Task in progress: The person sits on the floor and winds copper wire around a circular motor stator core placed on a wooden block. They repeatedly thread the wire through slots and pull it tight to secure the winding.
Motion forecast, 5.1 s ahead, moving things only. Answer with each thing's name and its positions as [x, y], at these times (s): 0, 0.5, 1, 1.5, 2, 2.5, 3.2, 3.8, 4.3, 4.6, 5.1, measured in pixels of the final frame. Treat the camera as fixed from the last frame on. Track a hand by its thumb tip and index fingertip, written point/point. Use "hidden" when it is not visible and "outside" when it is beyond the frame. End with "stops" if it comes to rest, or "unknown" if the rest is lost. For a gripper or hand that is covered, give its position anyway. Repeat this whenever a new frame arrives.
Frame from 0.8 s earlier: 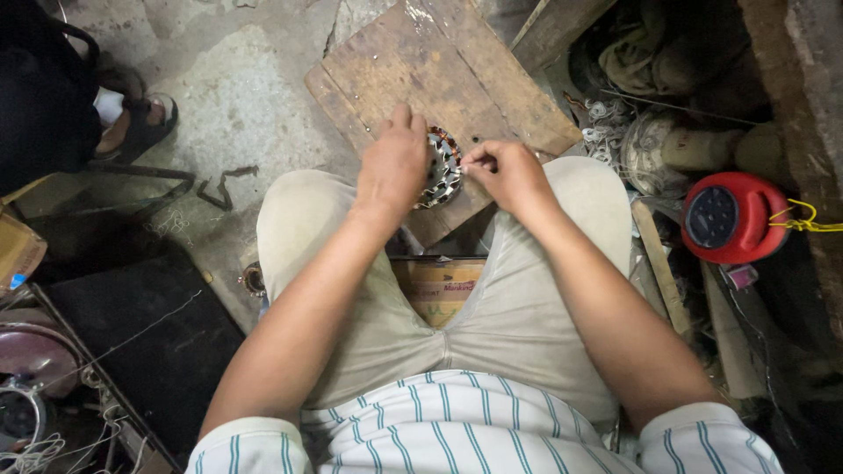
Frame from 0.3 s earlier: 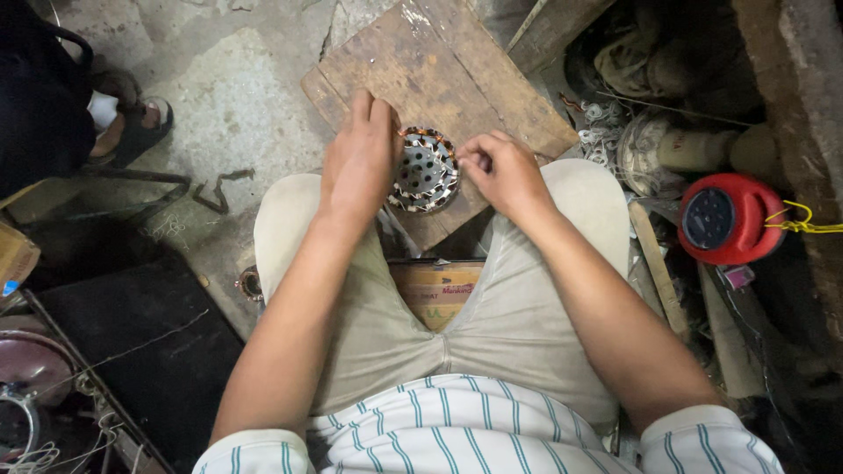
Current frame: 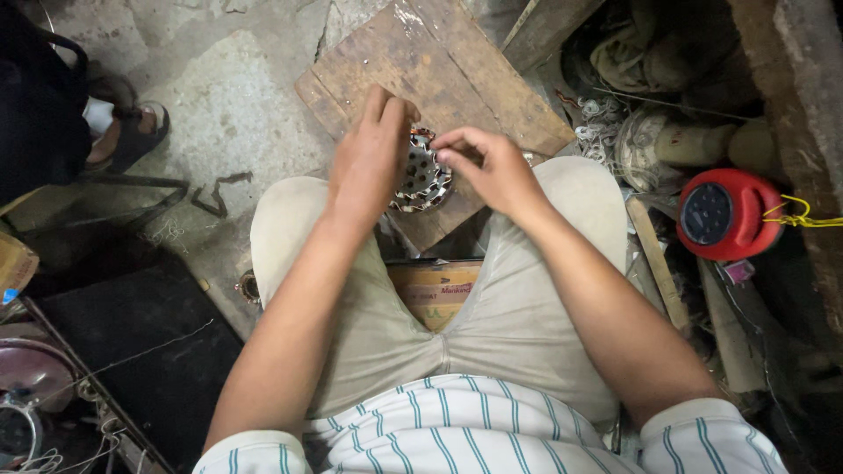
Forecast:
thin white-sleeved wire: [431, 145] [458, 161] [457, 168] [453, 167] [455, 168] [457, 168] [457, 169] [454, 170] [449, 162] [445, 168] [449, 155]
left hand: [404, 129]/[409, 115] [425, 126]/[419, 122] [429, 166]/[436, 152] [430, 169]/[435, 154] [427, 168]/[433, 154] [429, 169]/[435, 154] [426, 164]/[437, 157] [427, 160]/[436, 156] [432, 156]/[427, 134] [426, 140]/[419, 119] [417, 138]/[412, 115]
right hand: [440, 157]/[436, 146] [468, 139]/[468, 130] [481, 173]/[483, 168] [475, 175]/[478, 166] [479, 171]/[483, 165] [475, 166]/[473, 162] [467, 170]/[467, 167] [463, 173]/[463, 166] [459, 169]/[456, 164] [448, 186]/[462, 174] [457, 159]/[465, 157]

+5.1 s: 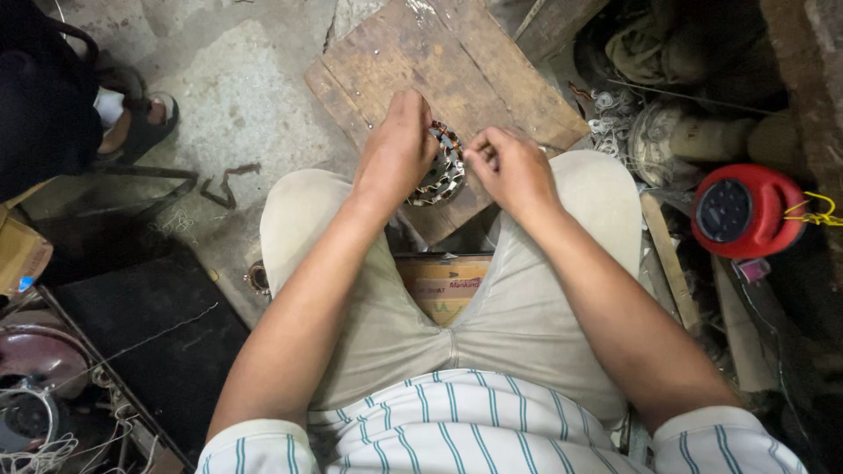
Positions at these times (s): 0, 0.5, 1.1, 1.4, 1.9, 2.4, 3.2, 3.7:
left hand: [427, 136]/[421, 112] [430, 139]/[421, 116] [419, 132]/[409, 116] [414, 132]/[400, 113] [410, 126]/[407, 118] [431, 142]/[423, 127] [447, 166]/[443, 153] [435, 147]/[425, 138]

